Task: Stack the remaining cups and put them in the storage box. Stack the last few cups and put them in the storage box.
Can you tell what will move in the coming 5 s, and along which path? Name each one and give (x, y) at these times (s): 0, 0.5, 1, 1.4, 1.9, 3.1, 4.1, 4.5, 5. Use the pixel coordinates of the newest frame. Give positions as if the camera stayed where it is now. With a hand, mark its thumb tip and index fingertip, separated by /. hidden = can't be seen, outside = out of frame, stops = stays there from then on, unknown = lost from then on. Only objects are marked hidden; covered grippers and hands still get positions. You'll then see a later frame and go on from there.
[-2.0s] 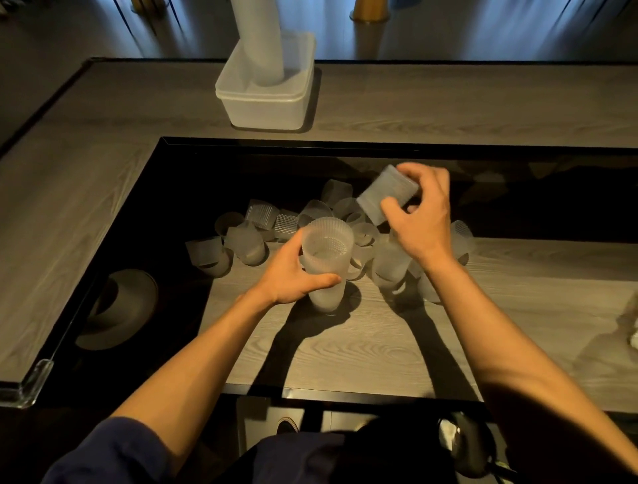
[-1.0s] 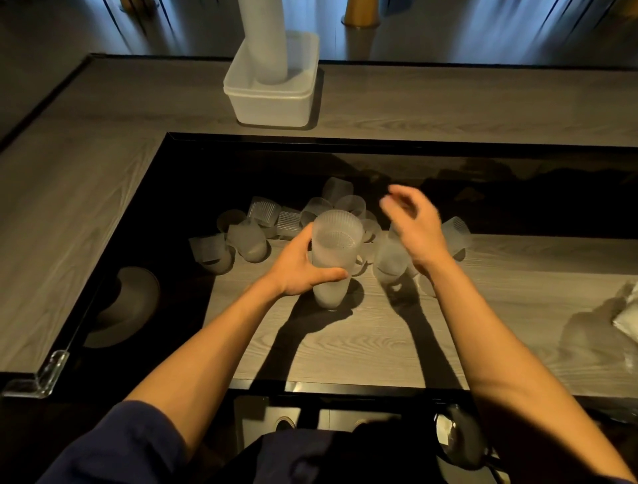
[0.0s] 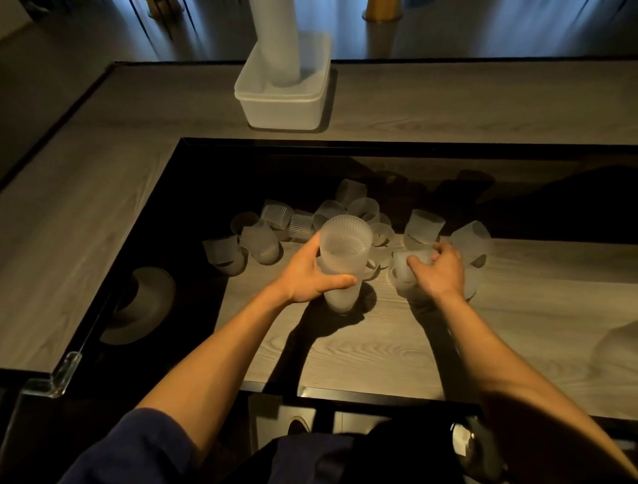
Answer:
tall stack of translucent ribbed cups: (344, 263) (344, 265) (341, 275) (342, 265) (336, 233) outside outside (289, 14) (289, 14)
translucent ribbed plastic cup: (413, 264) (406, 201) (344, 228) (345, 239) hidden hidden hidden hidden hidden
left hand: (355, 279)/(343, 235) (355, 279)/(344, 234) (352, 280)/(343, 232) (352, 283)/(342, 233) (346, 243)/(332, 202) outside (294, 15)/outside (285, 64)/(283, 67) (258, 210)/(256, 214)
right hand: (409, 257)/(434, 244) (411, 198)/(443, 179) (346, 238)/(360, 196) (343, 272)/(359, 213) (337, 262)/(352, 205) outside (296, 27)/outside (307, 54)/(304, 47) (281, 208)/(276, 208)

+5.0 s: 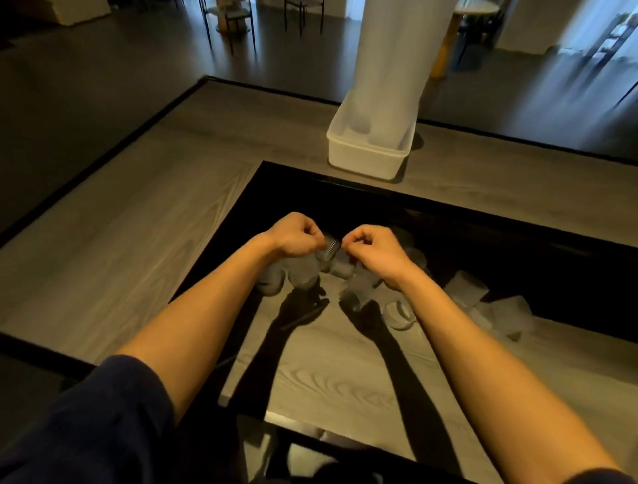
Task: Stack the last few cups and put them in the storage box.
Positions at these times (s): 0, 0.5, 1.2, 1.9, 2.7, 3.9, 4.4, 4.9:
translucent ribbed plastic cup: (271, 273) (270, 264) (268, 262) (300, 268) (313, 284) (319, 322) (331, 319) (335, 335)
translucent ribbed plastic cup: (302, 268) (302, 268) (303, 262) (315, 248) (323, 269) (319, 319) (331, 316) hidden
translucent ribbed plastic cup: (263, 278) (263, 278) (263, 278) (263, 278) (263, 278) (270, 278) (303, 285) (326, 310)
left hand: (325, 244)/(321, 247) (281, 265)/(262, 256) (283, 263)/(271, 264) (314, 284)/(294, 257) (326, 294)/(307, 260) (282, 280)/(263, 280) (315, 288)/(296, 274) (332, 323)/(316, 293)
right hand: (347, 247)/(342, 246) (309, 278)/(317, 272) (296, 261)/(317, 254) (309, 258)/(331, 234) (320, 274)/(330, 256) (313, 330)/(329, 300) (323, 329)/(343, 298) (324, 341)/(342, 313)

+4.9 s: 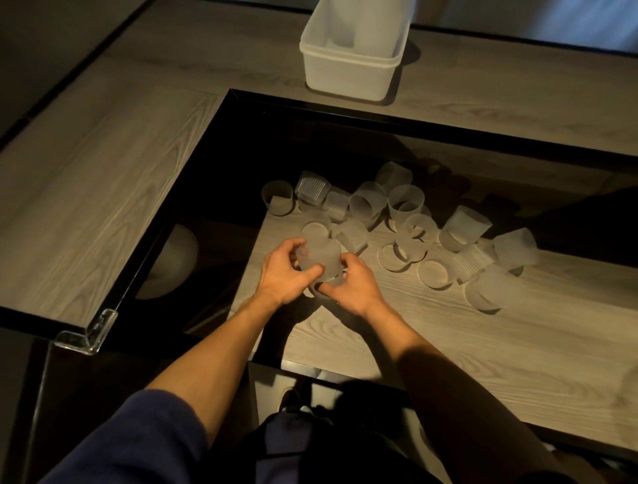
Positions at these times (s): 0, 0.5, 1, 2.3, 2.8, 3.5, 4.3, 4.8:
translucent ribbed plastic cup: (327, 280) (336, 276) (342, 279) (347, 280) (344, 280) (344, 281) (348, 279) (353, 277)
translucent ribbed plastic cup: (321, 257) (335, 259) (343, 276) hidden hidden hidden hidden hidden
translucent ribbed plastic cup: (419, 232) (419, 232) (419, 232) (364, 263) (353, 274) (353, 270) (350, 277) (353, 276)
left hand: (322, 267)/(304, 239) (339, 276)/(324, 243) (342, 299)/(334, 262) (355, 295)/(344, 259) (345, 297)/(343, 260) (350, 296)/(344, 262) (343, 300)/(348, 264) (352, 296)/(344, 263)
right hand: (315, 286)/(334, 258) (329, 287)/(345, 262) (382, 277)/(387, 256) (355, 269)/(368, 239) (340, 289)/(348, 246) (343, 283)/(352, 243) (332, 283)/(350, 246) (378, 268)/(406, 232)

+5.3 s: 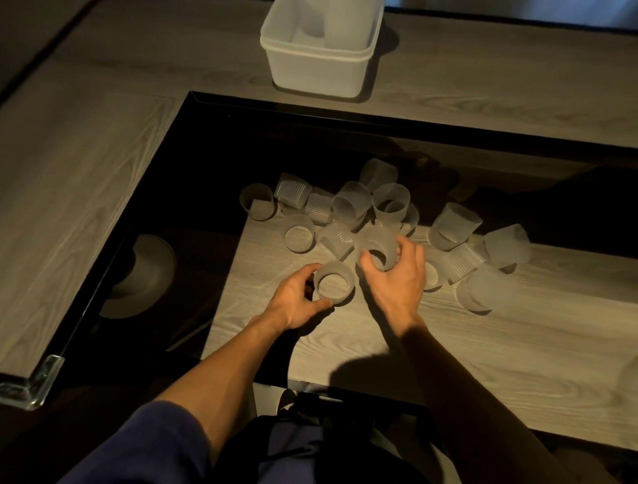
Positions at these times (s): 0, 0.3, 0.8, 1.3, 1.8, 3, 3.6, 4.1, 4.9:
translucent ribbed plastic cup: (334, 283) (334, 287) (347, 289) (385, 299) (383, 301) (382, 298) (383, 297) (381, 302) (386, 301)
translucent ribbed plastic cup: (378, 250) (338, 275) (348, 285) (386, 296) (384, 298) (384, 295) (385, 294) hidden hidden
translucent ribbed plastic cup: (481, 289) (481, 289) (481, 289) (481, 289) (487, 289) (472, 290) (468, 286) (386, 287) (382, 292)
left hand: (333, 302)/(325, 267) (337, 304)/(330, 272) (347, 308)/(339, 274) (380, 318)/(378, 280) (378, 321)/(374, 282) (377, 317)/(372, 280) (379, 316)/(372, 280) (380, 316)/(373, 289) (387, 322)/(375, 282)
right hand: (364, 250)/(397, 234) (329, 287)/(346, 253) (348, 286)/(373, 256) (481, 272)/(521, 282) (489, 283)/(532, 288) (457, 302)/(491, 282) (457, 289)/(502, 283) (383, 307)/(407, 268) (376, 314)/(401, 273)

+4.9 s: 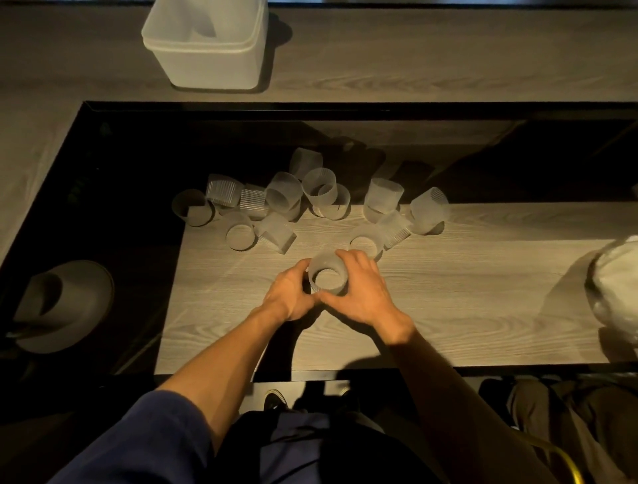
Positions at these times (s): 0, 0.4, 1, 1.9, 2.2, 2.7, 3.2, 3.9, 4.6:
translucent ribbed plastic cup: (328, 278) (322, 276) (322, 273) (317, 274) (317, 273) (320, 273) (325, 273) (323, 272) (312, 275)
translucent ribbed plastic cup: (366, 242) (365, 246) (357, 247) (316, 253) (318, 259) (320, 266) (325, 267) (322, 267) hidden
translucent ribbed plastic cup: (393, 229) (393, 229) (393, 229) (393, 229) (393, 229) (393, 229) (391, 228) (375, 233) (313, 261)
left hand: (331, 297)/(317, 263) (321, 295)/(310, 262) (320, 293)/(308, 260) (320, 292)/(310, 263) (320, 292)/(309, 262) (325, 294)/(309, 258) (326, 292)/(316, 255) (322, 292)/(315, 254) (316, 295)/(310, 258)
right hand: (318, 292)/(337, 249) (356, 256)/(382, 239) (344, 254)/(372, 237) (311, 273)/(320, 230) (315, 278)/(321, 236) (317, 290)/(322, 240) (378, 246)/(404, 219) (369, 235)/(388, 220) (302, 269)/(310, 233)

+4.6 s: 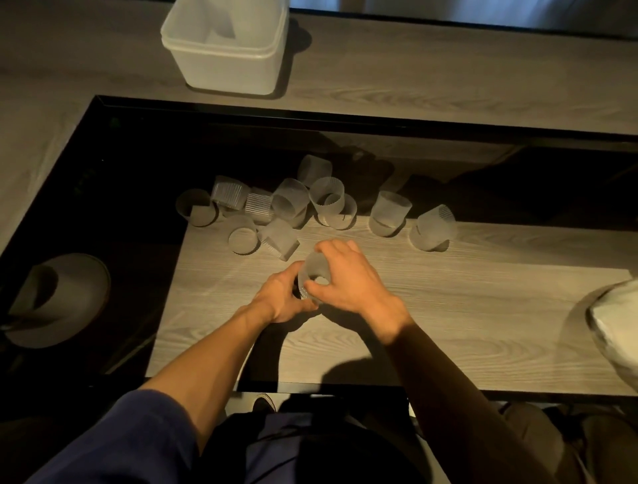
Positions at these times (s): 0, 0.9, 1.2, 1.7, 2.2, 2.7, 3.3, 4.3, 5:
translucent ribbed plastic cup: (314, 284) (338, 280) (340, 278) (343, 277) (340, 279) (339, 277) (342, 273) stops
translucent ribbed plastic cup: (317, 272) (341, 272) (343, 270) (346, 269) hidden hidden hidden hidden hidden
translucent ribbed plastic cup: (435, 226) (440, 224) (439, 222) (377, 222) (352, 261) (347, 257) (344, 264) hidden hidden
translucent ribbed plastic cup: hidden hidden hidden (434, 231) (434, 231) (434, 231) (435, 231) (377, 221) (350, 258)
left hand: (317, 306)/(313, 268) (338, 300)/(331, 260) (340, 299)/(333, 259) (341, 297)/(336, 259) (344, 297)/(334, 263) (344, 294)/(333, 259) (341, 292)/(334, 255) (346, 291)/(338, 258) (341, 292)/(335, 254)
right hand: (306, 279)/(315, 243) (424, 231)/(457, 242) (432, 226)/(460, 232) (375, 239)/(393, 214) (349, 278)/(356, 243) (348, 272)/(356, 238) (408, 244)/(437, 241) (357, 245)/(372, 212) (377, 271)/(383, 241)

